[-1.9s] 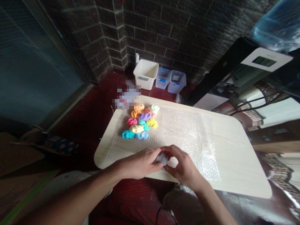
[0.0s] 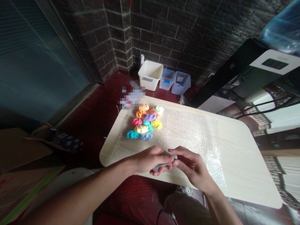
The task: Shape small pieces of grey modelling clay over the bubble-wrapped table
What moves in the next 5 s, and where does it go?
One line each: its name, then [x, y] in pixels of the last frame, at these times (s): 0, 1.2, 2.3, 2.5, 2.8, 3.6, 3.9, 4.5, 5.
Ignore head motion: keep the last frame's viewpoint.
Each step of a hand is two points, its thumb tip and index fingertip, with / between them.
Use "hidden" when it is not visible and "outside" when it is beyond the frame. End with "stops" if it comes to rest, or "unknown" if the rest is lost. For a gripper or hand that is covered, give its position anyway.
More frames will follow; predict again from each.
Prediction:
large lump of grey clay: [164, 161] [165, 153] [164, 152] [163, 152] [165, 152] stops
left hand: [176, 156]/[170, 168] [175, 156]/[172, 159] [171, 155]/[173, 154] [170, 154]/[174, 153] [173, 156]/[173, 150] [170, 159]/[173, 153] [170, 160]/[172, 153] [168, 155]/[171, 151] [168, 157]/[172, 151]
right hand: [174, 163]/[169, 150] [174, 156]/[173, 151] [174, 156]/[173, 154] [174, 156]/[174, 153] [174, 155]/[173, 153] [170, 156]/[171, 156] [171, 156]/[171, 156] [171, 157]/[171, 154] [171, 157]/[172, 157]

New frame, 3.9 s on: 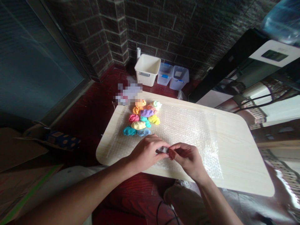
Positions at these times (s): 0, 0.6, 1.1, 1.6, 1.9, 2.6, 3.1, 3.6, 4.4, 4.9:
large lump of grey clay: [162, 150] [162, 148] [163, 150] [162, 148] [162, 147] [158, 157] [155, 152] [156, 147] [158, 138] [158, 138]
tiny grey clay piece: hidden hidden hidden [182, 139] [179, 143] [178, 143] [172, 145] [175, 141] [173, 148] [171, 149]
left hand: [168, 155]/[170, 149] [166, 151]/[169, 147] [166, 152]/[170, 147] [165, 150]/[169, 148] [165, 148]/[173, 140] [167, 142]/[170, 140] [165, 140]/[167, 137] [165, 147]/[170, 140] [175, 149]/[175, 153] [173, 145]/[173, 152]
right hand: [169, 152]/[169, 152] [169, 153]/[169, 149] [169, 153]/[170, 153] [183, 142]/[184, 141] [178, 145]/[180, 139] [178, 140]/[175, 142] [173, 142]/[174, 143] [175, 143]/[175, 139] [171, 151]/[173, 147] [170, 153]/[169, 146]

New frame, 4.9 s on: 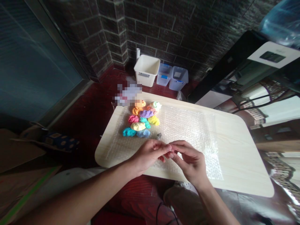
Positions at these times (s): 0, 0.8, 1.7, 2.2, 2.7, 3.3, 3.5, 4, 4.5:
tiny grey clay piece: [171, 150] [170, 149] [188, 143] [180, 144] [176, 145] [172, 153] [171, 150] [182, 147] [175, 145]
left hand: [173, 147]/[173, 153] [173, 146]/[174, 153] [159, 133]/[162, 141] [160, 135]/[162, 142] [167, 140]/[168, 146] [176, 152]/[175, 154] [174, 149]/[174, 153] [166, 140]/[170, 149] [165, 141]/[169, 147]
right hand: [170, 155]/[169, 148] [171, 154]/[169, 149] [185, 141]/[180, 150] [179, 145]/[180, 142] [176, 147]/[175, 143] [169, 157]/[172, 151] [170, 155]/[170, 149] [182, 146]/[179, 160] [174, 147]/[174, 143]

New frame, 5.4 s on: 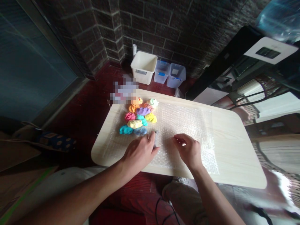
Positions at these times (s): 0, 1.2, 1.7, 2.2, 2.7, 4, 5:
large lump of grey clay: [154, 141] [162, 148] [162, 148] [163, 148] [162, 148] [161, 150] [159, 148]
tiny grey clay piece: hidden hidden hidden hidden hidden [170, 150] [185, 138]
left hand: [159, 147]/[156, 138] [169, 150]/[166, 154] [166, 151]/[168, 148] [168, 152]/[169, 149] [167, 150]/[166, 152] [163, 153]/[166, 152] [162, 149]/[169, 145]
right hand: [174, 138]/[173, 138] [170, 149]/[168, 145] [169, 151]/[169, 148] [170, 150]/[169, 150] [169, 153]/[168, 150] [169, 150]/[171, 151] [185, 135]/[185, 138]

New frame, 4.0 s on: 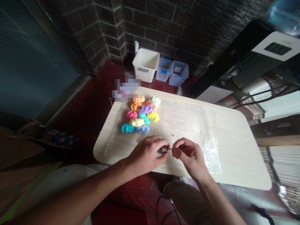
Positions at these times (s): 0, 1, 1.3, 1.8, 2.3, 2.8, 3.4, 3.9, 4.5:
tiny grey clay piece: [172, 149] [188, 137] [180, 138] [180, 140] [179, 143] [184, 137] [181, 137] [181, 138] [179, 153]
left hand: [166, 152]/[168, 151] [164, 148]/[171, 144] [166, 143]/[170, 139] [163, 138]/[165, 134] [164, 140]/[166, 135] [165, 148]/[165, 135] [165, 147]/[167, 140] [164, 147]/[168, 142] [163, 146]/[168, 143]
right hand: [172, 149]/[174, 150] [188, 134]/[188, 137] [182, 137]/[180, 135] [179, 139]/[178, 139] [179, 142]/[180, 143] [184, 136]/[179, 142] [182, 137]/[181, 136] [182, 137]/[180, 134] [178, 153]/[179, 150]

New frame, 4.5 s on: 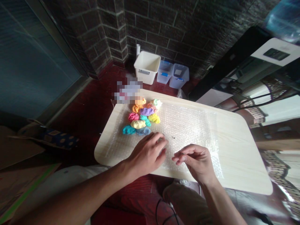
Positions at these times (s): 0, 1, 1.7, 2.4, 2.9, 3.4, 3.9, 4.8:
tiny grey clay piece: [180, 156] [182, 140] [195, 147] [188, 144] [191, 138] [190, 141] [193, 140] [183, 139]
left hand: [165, 149]/[169, 146] [164, 148]/[170, 145] [165, 149]/[169, 147] [165, 148]/[169, 147] [164, 148]/[168, 148] [165, 149]/[168, 148] [165, 149]/[168, 149] [165, 150]/[167, 152]
right hand: [179, 156]/[181, 153] [182, 141]/[182, 138] [200, 148]/[195, 150] [193, 147]/[192, 143] [192, 138]/[193, 135] [190, 138]/[191, 140] [193, 142]/[194, 143] [183, 138]/[183, 142]

